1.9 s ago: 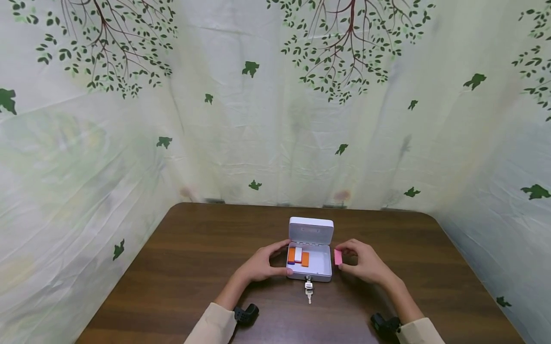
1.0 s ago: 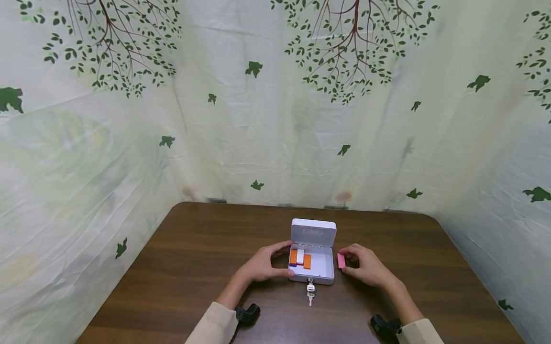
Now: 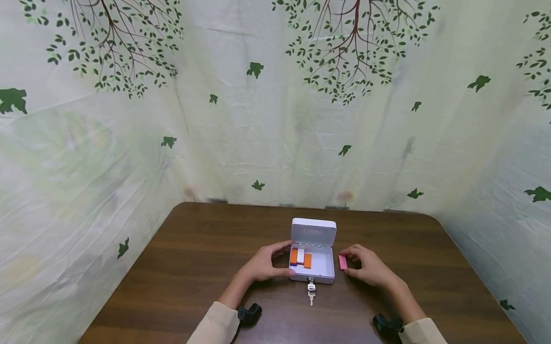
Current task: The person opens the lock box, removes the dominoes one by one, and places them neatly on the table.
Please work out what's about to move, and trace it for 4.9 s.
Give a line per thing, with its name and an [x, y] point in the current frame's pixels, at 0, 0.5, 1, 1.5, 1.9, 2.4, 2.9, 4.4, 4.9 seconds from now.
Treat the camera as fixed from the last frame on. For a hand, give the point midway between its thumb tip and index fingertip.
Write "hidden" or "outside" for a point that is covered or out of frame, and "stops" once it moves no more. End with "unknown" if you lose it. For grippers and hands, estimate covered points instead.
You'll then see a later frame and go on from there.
right hand: [334, 263] [333, 261] [331, 256] [326, 255] [321, 253] [315, 254] [310, 254] [300, 262] [301, 264]

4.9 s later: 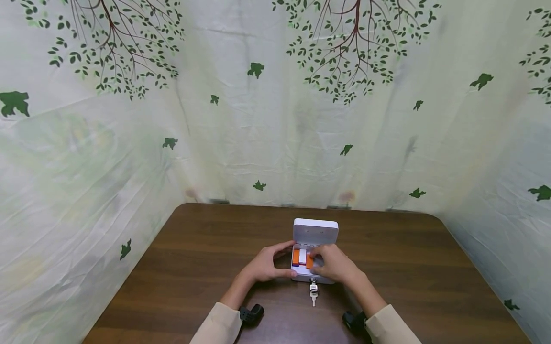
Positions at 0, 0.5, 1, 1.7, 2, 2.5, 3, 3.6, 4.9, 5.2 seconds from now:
orange domino: [309, 262] [310, 262] [309, 263] [312, 260] [314, 260] [317, 258] [319, 258] [324, 257] [337, 255] [341, 256]
right hand: [303, 264] [302, 264] [303, 264] [303, 260] [305, 260] [309, 260] [311, 259] [316, 258] [329, 257] [332, 258]

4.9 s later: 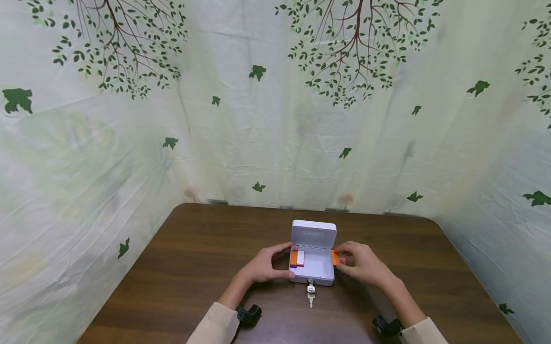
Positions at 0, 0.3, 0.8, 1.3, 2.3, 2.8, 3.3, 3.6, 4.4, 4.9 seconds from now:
orange domino: [336, 257] [340, 258] [344, 260] [347, 262] [353, 263] stops
right hand: [328, 259] [330, 260] [334, 262] [339, 263] [345, 265] [345, 266] [345, 266] [346, 267] [347, 259] [343, 256]

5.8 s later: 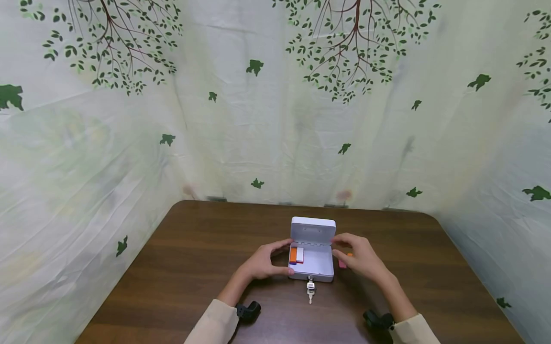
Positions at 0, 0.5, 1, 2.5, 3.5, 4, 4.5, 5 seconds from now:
right hand: [323, 247] [309, 247] [301, 248] [293, 254] stops

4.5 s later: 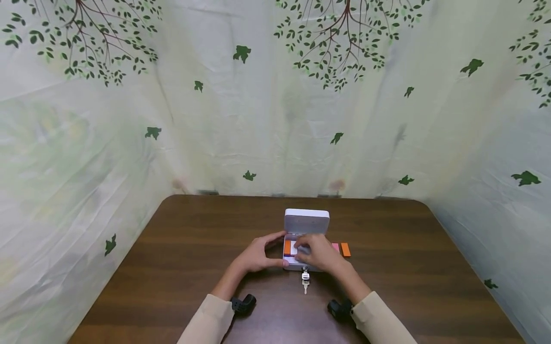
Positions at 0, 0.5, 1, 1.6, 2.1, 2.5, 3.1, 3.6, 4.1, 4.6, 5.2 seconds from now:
white domino: [294, 247] [294, 247] [295, 247] [305, 243] [314, 242] [321, 241] [336, 238] [347, 241] [358, 244] [360, 248] [356, 250]
right hand: [286, 252] [287, 250] [289, 249] [298, 246] [307, 245] [314, 243] [328, 240] [339, 241] [348, 244] [351, 248] [348, 250]

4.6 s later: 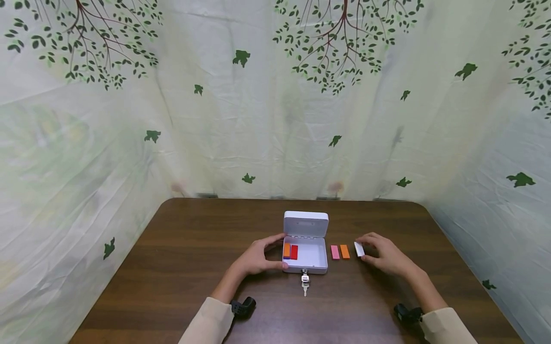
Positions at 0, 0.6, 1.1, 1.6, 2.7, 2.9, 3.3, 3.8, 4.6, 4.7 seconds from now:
right hand: [350, 249] [347, 251] [346, 252] [346, 248] [322, 244] [317, 243] [309, 242] [302, 242] [295, 244] [294, 244]

